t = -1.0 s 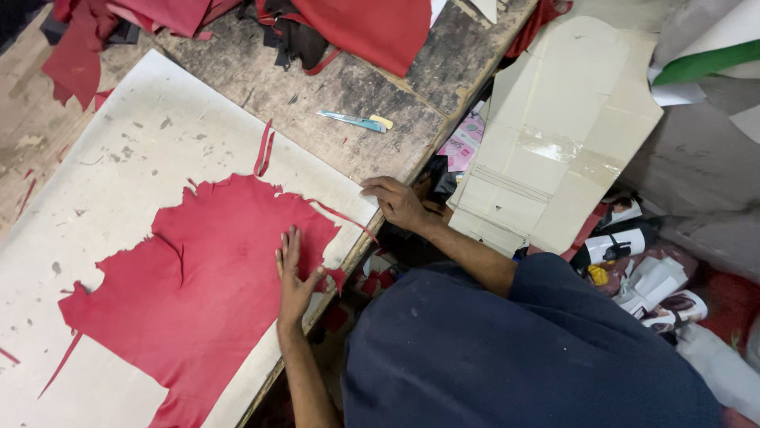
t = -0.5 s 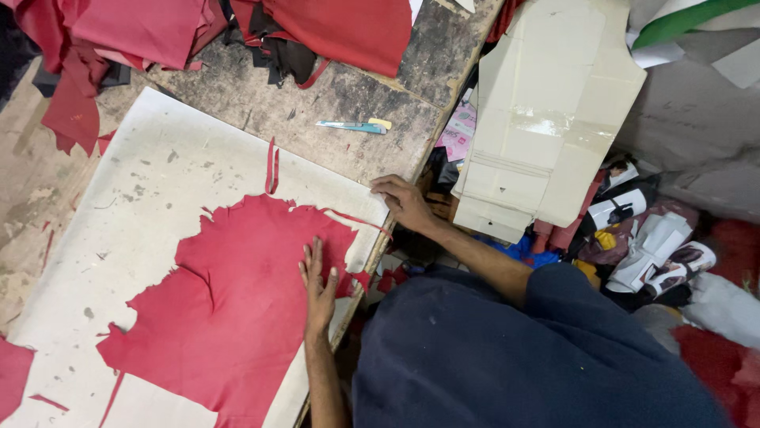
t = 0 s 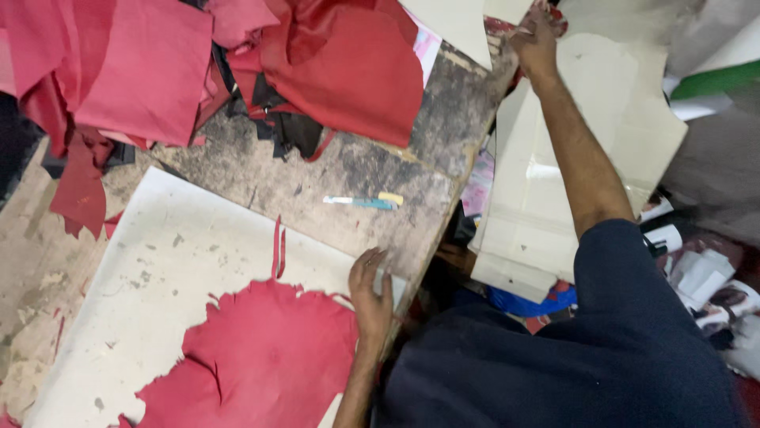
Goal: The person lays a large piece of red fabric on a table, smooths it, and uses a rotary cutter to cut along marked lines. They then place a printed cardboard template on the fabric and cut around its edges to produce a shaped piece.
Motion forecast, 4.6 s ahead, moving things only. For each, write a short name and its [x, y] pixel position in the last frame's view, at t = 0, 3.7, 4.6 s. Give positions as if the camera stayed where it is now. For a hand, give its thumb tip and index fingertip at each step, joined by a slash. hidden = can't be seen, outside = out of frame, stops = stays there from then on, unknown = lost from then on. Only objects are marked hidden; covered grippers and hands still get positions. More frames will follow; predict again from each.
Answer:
printed red and yellow cardboard template: [457, 18] [266, 421] [375, 424]
left hand: [386, 271]/[384, 251] outside outside
right hand: [505, 25]/outside [363, 305]/[357, 247] [404, 318]/[374, 269]

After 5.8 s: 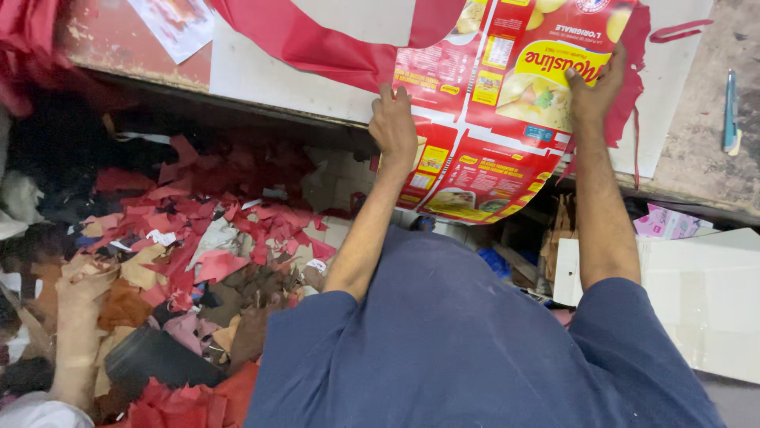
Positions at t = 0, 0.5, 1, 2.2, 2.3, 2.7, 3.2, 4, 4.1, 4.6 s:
pale yellow chalk piece: [736, 143] [736, 143] [736, 143] [736, 143] [736, 143] [736, 143] [736, 143] [737, 161] [737, 159] [573, 139]
left hand: [402, 100]/[400, 91] [470, 114]/[444, 71] [478, 112]/[451, 64] [498, 118]/[500, 77] [493, 108]/[494, 69] [484, 100]/[486, 63] [503, 109]/[497, 58] [513, 113]/[506, 49] [511, 113]/[504, 51] [505, 116]/[497, 57]

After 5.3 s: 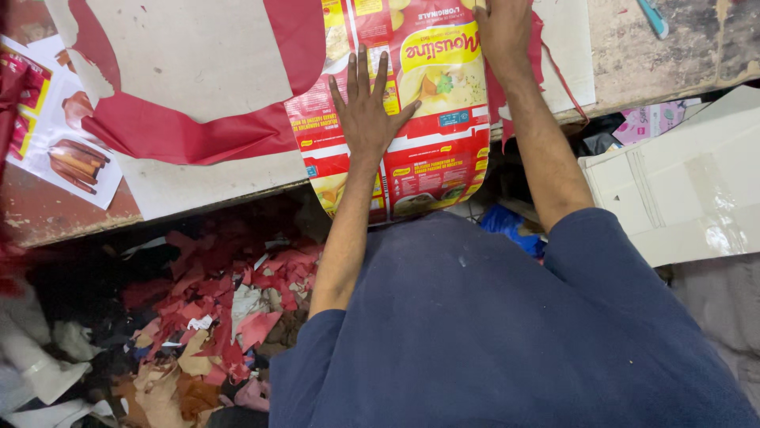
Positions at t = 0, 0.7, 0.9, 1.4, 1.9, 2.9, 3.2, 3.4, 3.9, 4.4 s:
pale yellow chalk piece: [468, 104] [444, 114] [356, 78] hidden hidden hidden outside outside outside outside
left hand: [421, 103]/[383, 53] [417, 92]/[381, 52] [403, 90]/[386, 61] [405, 97]/[381, 60] [417, 101]/[384, 58] stops

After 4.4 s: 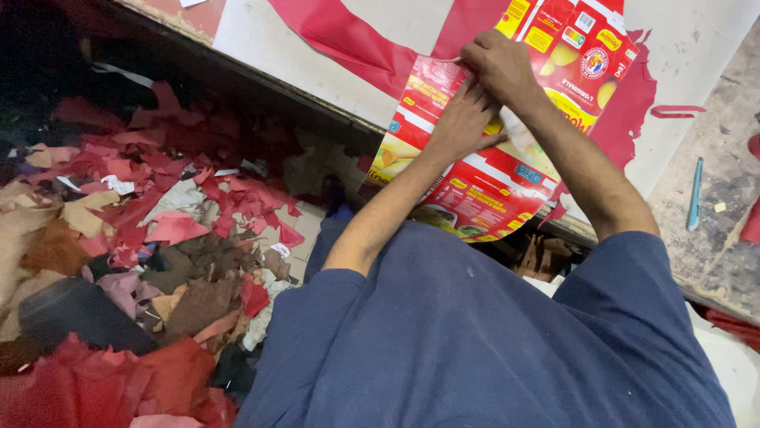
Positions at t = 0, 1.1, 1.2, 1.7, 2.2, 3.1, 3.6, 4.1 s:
left hand: [506, 137]/[504, 96] [510, 140]/[515, 87] [506, 141]/[512, 90] [498, 143]/[501, 93] [453, 162]/[405, 108] [446, 157]/[414, 105] [446, 164]/[435, 117] [446, 153]/[431, 107]
right hand: [462, 58]/[461, 50] [658, 164]/[680, 158] [670, 181]/[689, 180] [545, 125]/[598, 109] [502, 113]/[551, 83] unknown

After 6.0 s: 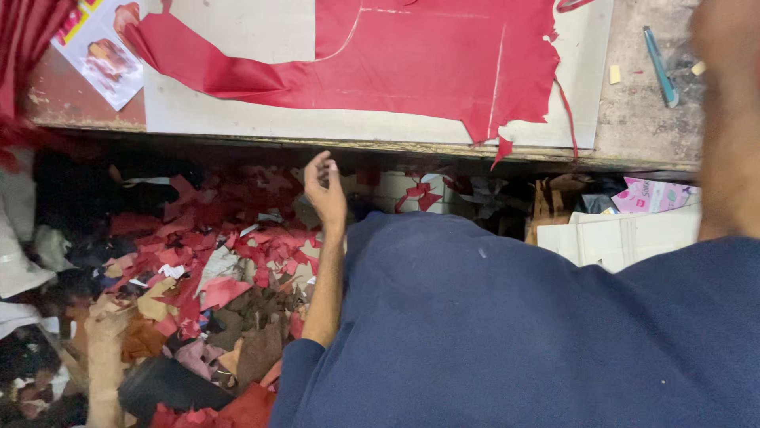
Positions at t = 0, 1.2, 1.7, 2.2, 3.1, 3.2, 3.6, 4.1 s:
blue utility knife: [659, 67] [332, 97] [339, 101] [362, 113] [337, 100] stops
left hand: [333, 163]/[328, 151] [317, 76]/[306, 78] [320, 79]/[310, 83] stops

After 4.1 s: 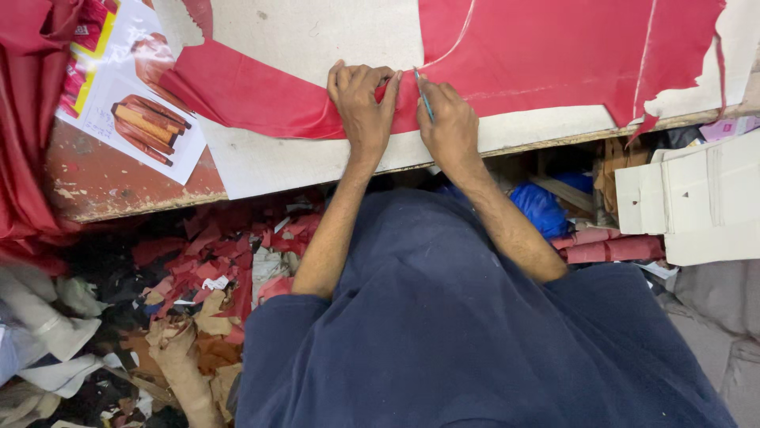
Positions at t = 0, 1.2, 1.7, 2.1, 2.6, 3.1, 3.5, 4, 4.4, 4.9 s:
blue utility knife: [425, 97] [500, 110] [467, 101] [459, 101] [478, 105] [576, 97] outside outside outside outside
left hand: [401, 73]/[391, 77] [427, 113]/[429, 64] [424, 121]/[426, 64] [429, 121]/[426, 67] [423, 120]/[425, 67] [443, 101]/[445, 50] [490, 16]/outside [473, 18]/outside outside [463, 2]/outside
right hand: [421, 102]/[422, 79] [496, 111]/[487, 108] [464, 102]/[461, 99] [450, 101]/[446, 98] [474, 105]/[471, 100] [573, 98]/[579, 87] outside outside outside outside

